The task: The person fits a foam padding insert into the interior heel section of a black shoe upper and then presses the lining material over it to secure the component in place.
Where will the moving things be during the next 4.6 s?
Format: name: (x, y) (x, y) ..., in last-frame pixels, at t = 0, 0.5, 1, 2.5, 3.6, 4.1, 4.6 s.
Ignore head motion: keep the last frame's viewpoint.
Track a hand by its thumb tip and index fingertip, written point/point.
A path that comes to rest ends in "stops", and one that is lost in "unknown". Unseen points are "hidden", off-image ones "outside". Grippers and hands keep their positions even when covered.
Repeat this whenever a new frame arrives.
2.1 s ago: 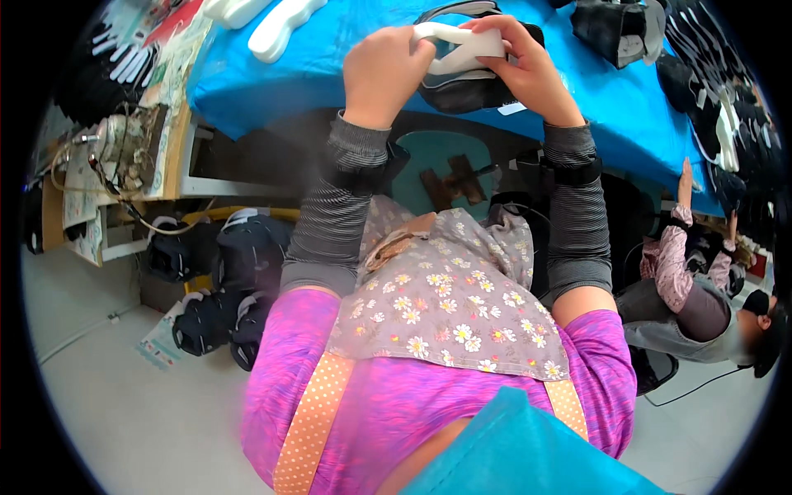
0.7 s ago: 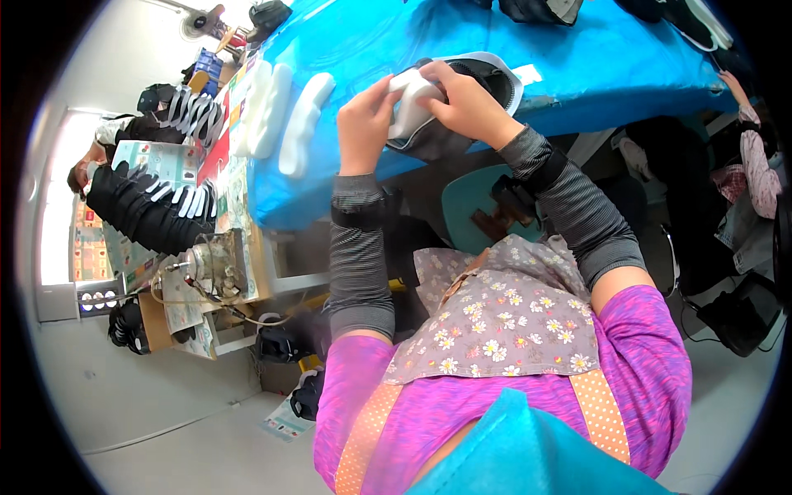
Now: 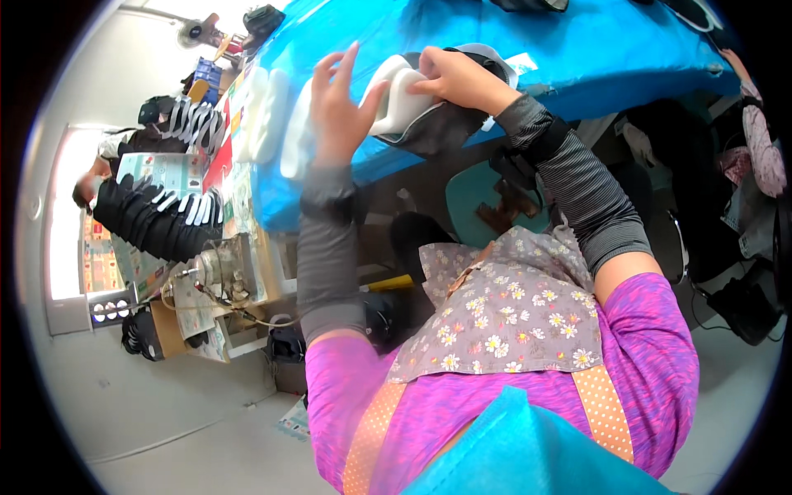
black shoe upper: (445, 114) (441, 118) (445, 117) (451, 119) (446, 93) (311, 183) (405, 110)
white foam padding insert: (396, 92) (387, 96) (391, 93) (391, 90) (386, 141) (294, 93) (324, 130)
left hand: (378, 75)/(364, 54) (390, 145)/(383, 125) (401, 133)/(380, 88) (433, 120)/(422, 105) (428, 172)/(433, 148) (417, 215)/(332, 169) (367, 170)/(369, 154)
right hand: (410, 89)/(425, 71) (420, 102)/(405, 79) (422, 108)/(409, 87) (438, 94)/(422, 97) (472, 48)/(471, 60) (385, 178)/(393, 168) (494, 103)/(505, 105)

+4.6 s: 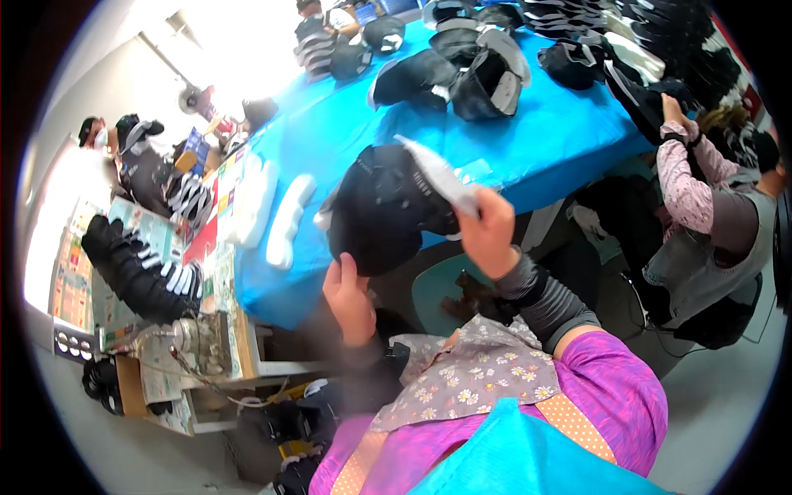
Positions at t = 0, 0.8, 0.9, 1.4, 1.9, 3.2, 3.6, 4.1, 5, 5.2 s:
black shoe upper: (386, 208) (476, 215) (494, 243) (458, 226) (470, 222) (504, 301) (500, 307) (487, 317) (484, 310) (489, 309)
white foam padding insert: (322, 219) (443, 249) (511, 300) (459, 260) (482, 253) (433, 282) (436, 285) (429, 278) (432, 288) (435, 292)
left hand: (352, 257)/(353, 244) (300, 298)/(324, 285) (319, 323)/(363, 331) (336, 265)/(362, 271) (395, 255)/(391, 249) (388, 263)/(393, 282) (382, 277)/(399, 267) (356, 294)/(379, 276) (398, 227)/(398, 218) (391, 229)/(395, 230)
right hand: (454, 202)/(463, 203) (606, 157)/(587, 145) (625, 160)/(603, 147) (598, 162)/(591, 158) (605, 164)/(591, 153) (491, 307)/(479, 291) (488, 302)/(478, 287) (479, 304)/(465, 288) (487, 306)/(473, 297) (493, 299)/(479, 292)

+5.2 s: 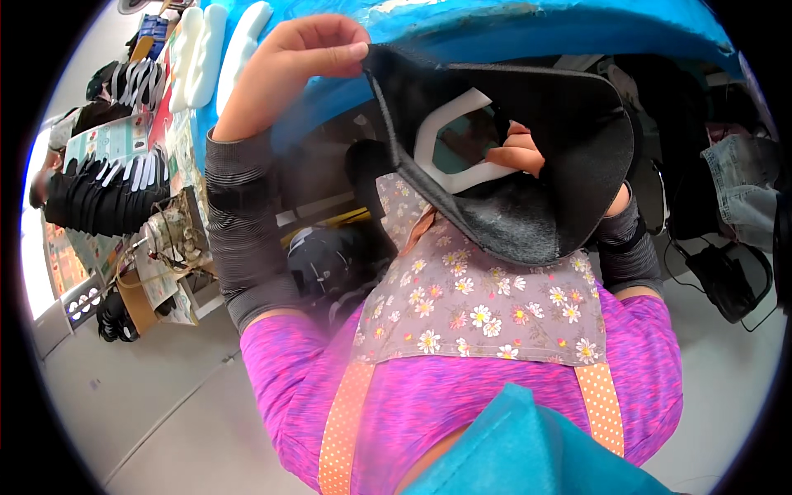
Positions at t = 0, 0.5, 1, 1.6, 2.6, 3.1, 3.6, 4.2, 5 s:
black shoe upper: (514, 179) (504, 180) (506, 177) (522, 148) (481, 114) (480, 125) (481, 125) (474, 129) (469, 126)
white foam padding insert: (431, 141) (422, 140) (429, 133) (448, 92) (457, 95) hidden hidden hidden hidden
left hand: (357, 48)/(367, 49) (382, 56)/(388, 42) (380, 74)/(367, 68) (439, 164)/(470, 132) (450, 141)/(456, 108) (470, 103)/(460, 101) (467, 99)/(464, 87) (456, 97)/(458, 87) (455, 97)/(455, 83)
right hand: (518, 160)/(499, 147) (509, 169)/(486, 154) (514, 175)/(488, 147) (513, 146)/(483, 126) (495, 124)/(485, 97) (479, 94)/(485, 97) (475, 92)/(476, 94) stops

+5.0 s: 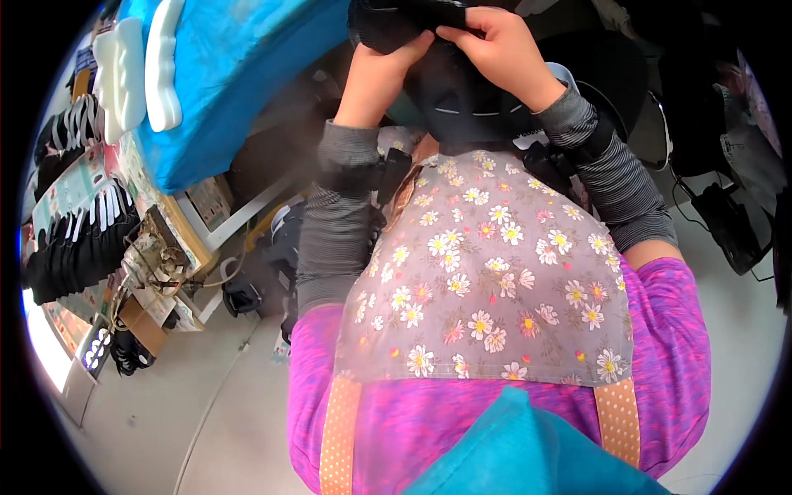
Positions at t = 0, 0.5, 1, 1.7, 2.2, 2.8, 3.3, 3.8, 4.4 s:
black shoe upper: (448, 72) (455, 70) (458, 66) (460, 50) (455, 49) (453, 49) (450, 50) (442, 52) (464, 53)
left hand: (425, 38)/(422, 20) (441, 24)/(443, 12) (455, 30)/(453, 13) (446, 37)/(438, 38) (447, 29)/(439, 30) (441, 34)/(437, 31) (433, 36)/(432, 24) (432, 38)/(432, 25) (447, 41)/(441, 41)
right hand: (444, 28)/(449, 26) (455, 25)/(464, 32) (467, 26)/(457, 20) (461, 29)/(459, 27) (459, 27)/(455, 24) (457, 25)/(456, 21) (447, 34)/(460, 37) (445, 34)/(453, 33) (470, 9)/outside

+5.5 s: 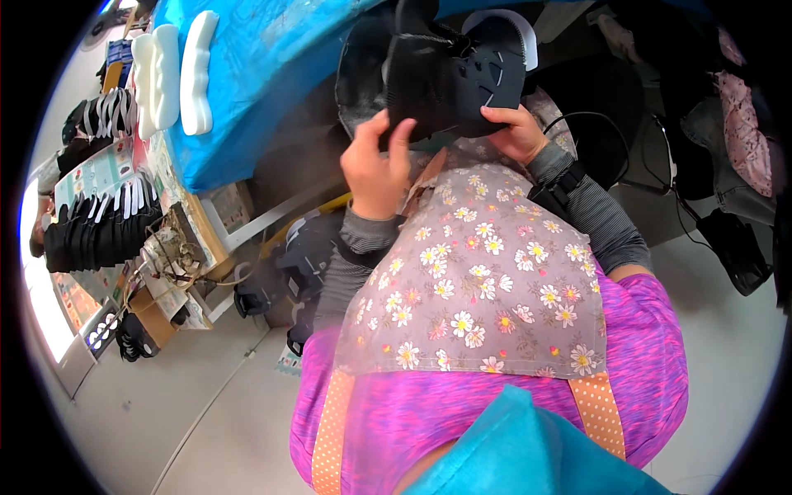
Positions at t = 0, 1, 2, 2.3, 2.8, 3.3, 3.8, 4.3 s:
black shoe upper: (439, 74) (465, 84) (457, 87) (451, 87) (448, 84) stops
left hand: (409, 125)/(390, 118) (427, 32)/(420, 36) (422, 46)/(417, 44) (432, 52)/(431, 48) (412, 53)/(407, 49) (426, 61)/(427, 51) (416, 56)/(415, 44) (424, 51)/(424, 40)
right hand: (485, 109)/(468, 93) (498, 93)/(473, 78) (496, 93)/(466, 84) (497, 98)/(469, 87) (496, 91)/(470, 86) (500, 93)/(474, 87) (494, 94)/(469, 88) (499, 89)/(471, 85)

